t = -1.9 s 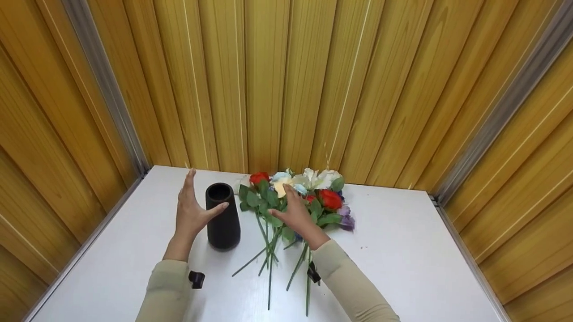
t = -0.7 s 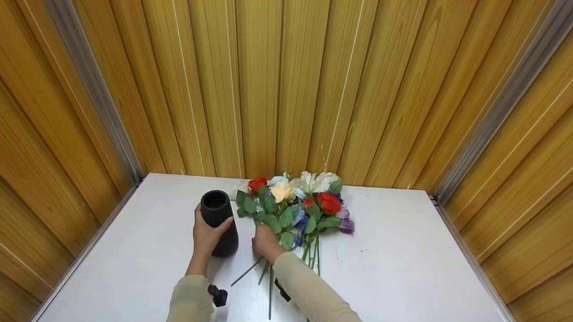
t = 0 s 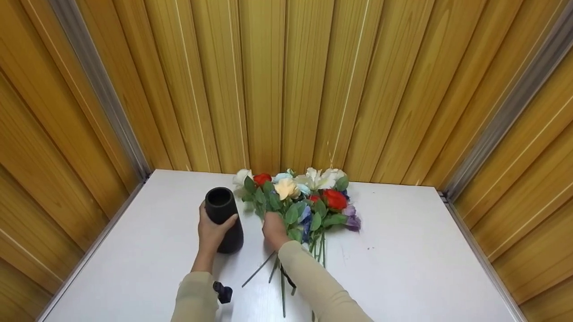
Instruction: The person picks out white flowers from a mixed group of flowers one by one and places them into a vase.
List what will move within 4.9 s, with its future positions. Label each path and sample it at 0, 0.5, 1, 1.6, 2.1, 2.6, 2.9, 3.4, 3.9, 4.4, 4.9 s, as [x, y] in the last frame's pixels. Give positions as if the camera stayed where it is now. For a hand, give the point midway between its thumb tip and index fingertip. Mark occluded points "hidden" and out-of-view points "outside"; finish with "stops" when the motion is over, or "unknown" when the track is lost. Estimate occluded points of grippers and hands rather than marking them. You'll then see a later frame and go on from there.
cream-white rose: [244, 179] [245, 155] [250, 128] [265, 60] [228, 88] [194, 125] [197, 137] [170, 165] [170, 178] [184, 182] [185, 182]
right hand: [272, 227] [267, 211] [268, 190] [258, 150] [226, 169] [218, 189] [219, 195] [220, 206] [220, 210] [227, 206] [265, 178]

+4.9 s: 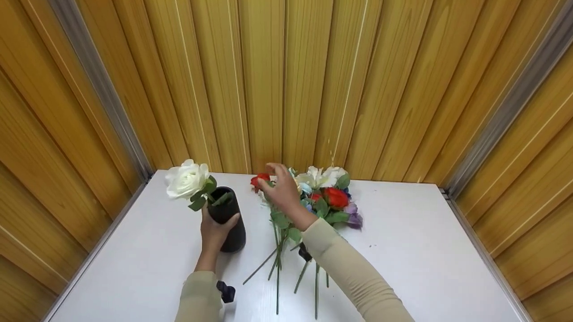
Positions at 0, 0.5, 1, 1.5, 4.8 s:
white iris: [316, 177] [316, 177] [316, 178] [317, 177] [220, 168]
right hand: [267, 176] [315, 183] [317, 205] [313, 204] [230, 190]

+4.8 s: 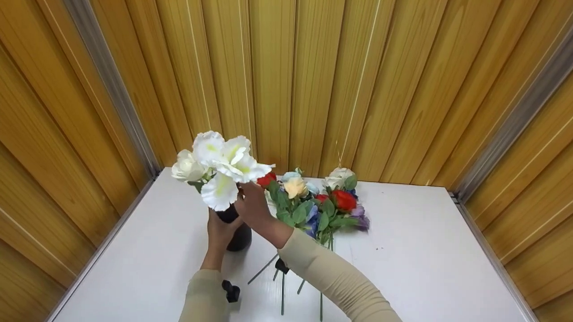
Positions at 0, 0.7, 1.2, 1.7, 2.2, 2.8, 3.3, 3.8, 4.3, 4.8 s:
white iris: [227, 167] [209, 170] [213, 190] [223, 192] stops
bright white rose: [340, 177] [340, 177] [340, 177] [340, 177] [340, 177] [340, 177] [341, 177] [339, 175] [333, 168] [336, 149]
large red rose: [345, 200] [345, 200] [345, 200] [345, 200] [345, 200] [345, 200] [345, 200] [347, 198] [345, 190] [352, 179]
right hand: [237, 190] [225, 198] [230, 202] [237, 208] [302, 210] [339, 242] [338, 244] [341, 237] [334, 227] [339, 214]

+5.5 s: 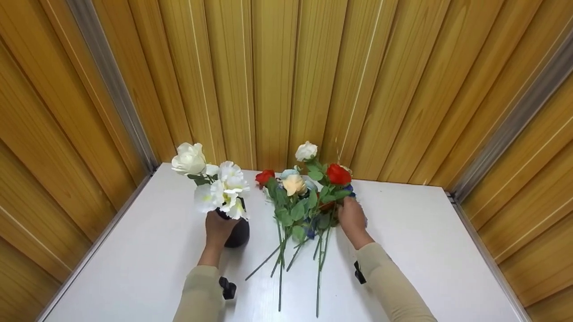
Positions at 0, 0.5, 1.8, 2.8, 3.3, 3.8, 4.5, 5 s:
bright white rose: [307, 152] [307, 141] [308, 143] [306, 136] [312, 136] [325, 137] [339, 136] [345, 131]
large red rose: [338, 174] [342, 160] [341, 167] [338, 166] [342, 166] [326, 161] [310, 169] [312, 176]
left hand: [236, 210] [236, 211] [270, 254] [310, 228] [316, 230] [307, 227] [300, 232] [298, 237]
right hand: [345, 209] [358, 188] [351, 201] [340, 200] [343, 203] [348, 201] [356, 202] [353, 201]

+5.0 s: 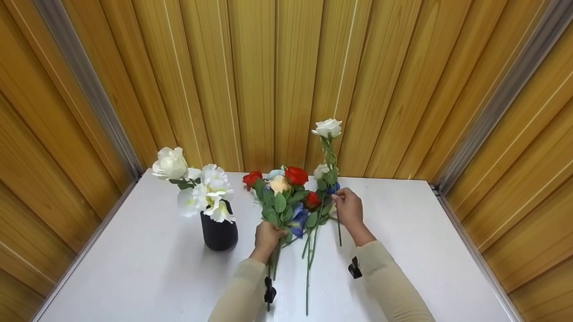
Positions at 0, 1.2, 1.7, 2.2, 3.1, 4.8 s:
bright white rose: [328, 129] [303, 103] [243, 139] [218, 157] [246, 99] hidden
left hand: [286, 236] [216, 214] [221, 217] [222, 213] stops
right hand: [339, 198] [272, 193] [226, 227] [217, 225] [220, 173] unknown

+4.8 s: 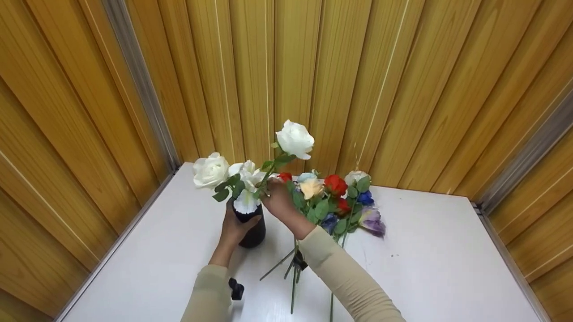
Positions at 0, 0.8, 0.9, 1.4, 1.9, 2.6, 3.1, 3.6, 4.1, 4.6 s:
bright white rose: hidden [313, 144] [306, 147] [291, 152] [284, 155] [280, 154] stops

